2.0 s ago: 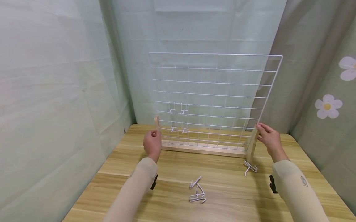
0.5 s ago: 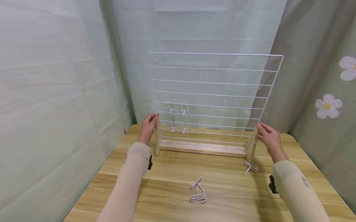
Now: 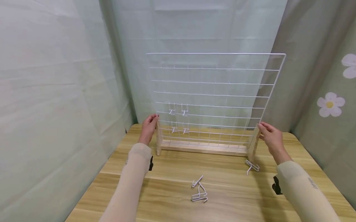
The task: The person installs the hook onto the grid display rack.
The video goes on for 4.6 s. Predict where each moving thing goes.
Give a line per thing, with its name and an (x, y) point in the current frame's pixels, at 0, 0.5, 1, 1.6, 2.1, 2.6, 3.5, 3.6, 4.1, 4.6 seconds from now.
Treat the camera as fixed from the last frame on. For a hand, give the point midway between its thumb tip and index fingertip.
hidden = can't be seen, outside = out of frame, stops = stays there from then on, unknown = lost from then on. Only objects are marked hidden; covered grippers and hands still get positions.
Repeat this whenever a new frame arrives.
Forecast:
right hand: (253, 123) (255, 123) (256, 127) (228, 143) (213, 156) (206, 168) (197, 181) (197, 182) (195, 181) (193, 181)

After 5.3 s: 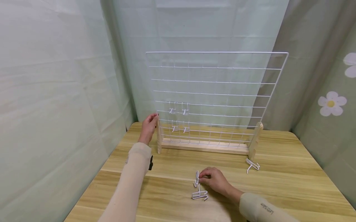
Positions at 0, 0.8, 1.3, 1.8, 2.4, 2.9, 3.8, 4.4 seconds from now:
white metal hook: (197, 179) (198, 177) (199, 171) (206, 159) (219, 147) (229, 137) (241, 124) (249, 114)
right hand: (193, 181) (193, 179) (195, 172) (201, 161) (212, 148) (223, 139) (236, 127) (244, 116)

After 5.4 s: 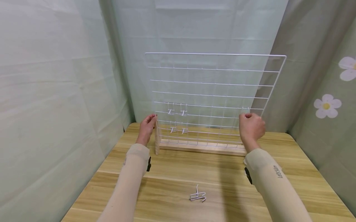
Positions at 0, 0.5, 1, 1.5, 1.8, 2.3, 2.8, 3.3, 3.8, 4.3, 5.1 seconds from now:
right hand: (240, 116) (239, 121) (241, 128) (242, 133) (245, 137) (249, 148) (252, 160) (256, 166) (253, 168) (252, 168) (245, 165)

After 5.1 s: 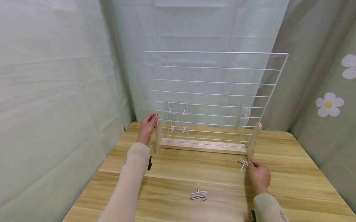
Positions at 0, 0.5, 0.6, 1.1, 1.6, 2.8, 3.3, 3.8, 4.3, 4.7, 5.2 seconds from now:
white metal hook: (244, 163) (234, 163) (233, 163) (233, 163) (231, 162) (230, 161) (230, 161) (231, 160) (234, 158) (237, 156) (243, 151)
right hand: (246, 164) (236, 162) (235, 162) (235, 162) (232, 160) (227, 164) (226, 164) (228, 162) (230, 160) (234, 159) (238, 155)

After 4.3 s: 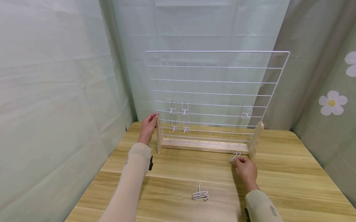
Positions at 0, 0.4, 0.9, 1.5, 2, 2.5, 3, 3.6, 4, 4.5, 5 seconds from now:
white metal hook: (235, 158) (239, 155) (245, 151) (252, 143) (257, 134) (260, 123) (263, 114) (261, 108) (259, 111) stops
right hand: (231, 160) (235, 159) (240, 155) (246, 147) (251, 137) (256, 125) (259, 115) (257, 112) (255, 115) (253, 118) (250, 125)

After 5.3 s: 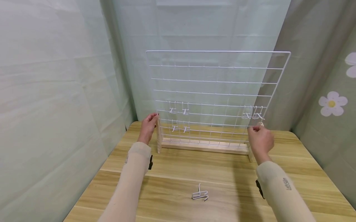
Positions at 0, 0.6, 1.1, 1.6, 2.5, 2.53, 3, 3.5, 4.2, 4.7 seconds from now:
white metal hook: (200, 194) (200, 194) (200, 194) (200, 194) (200, 194) (200, 194) (200, 194) (200, 194) (203, 183) (206, 179)
right hand: (247, 130) (238, 134) (226, 139) (214, 149) (198, 173) (198, 174) (193, 184) (191, 188) (196, 179) (205, 173)

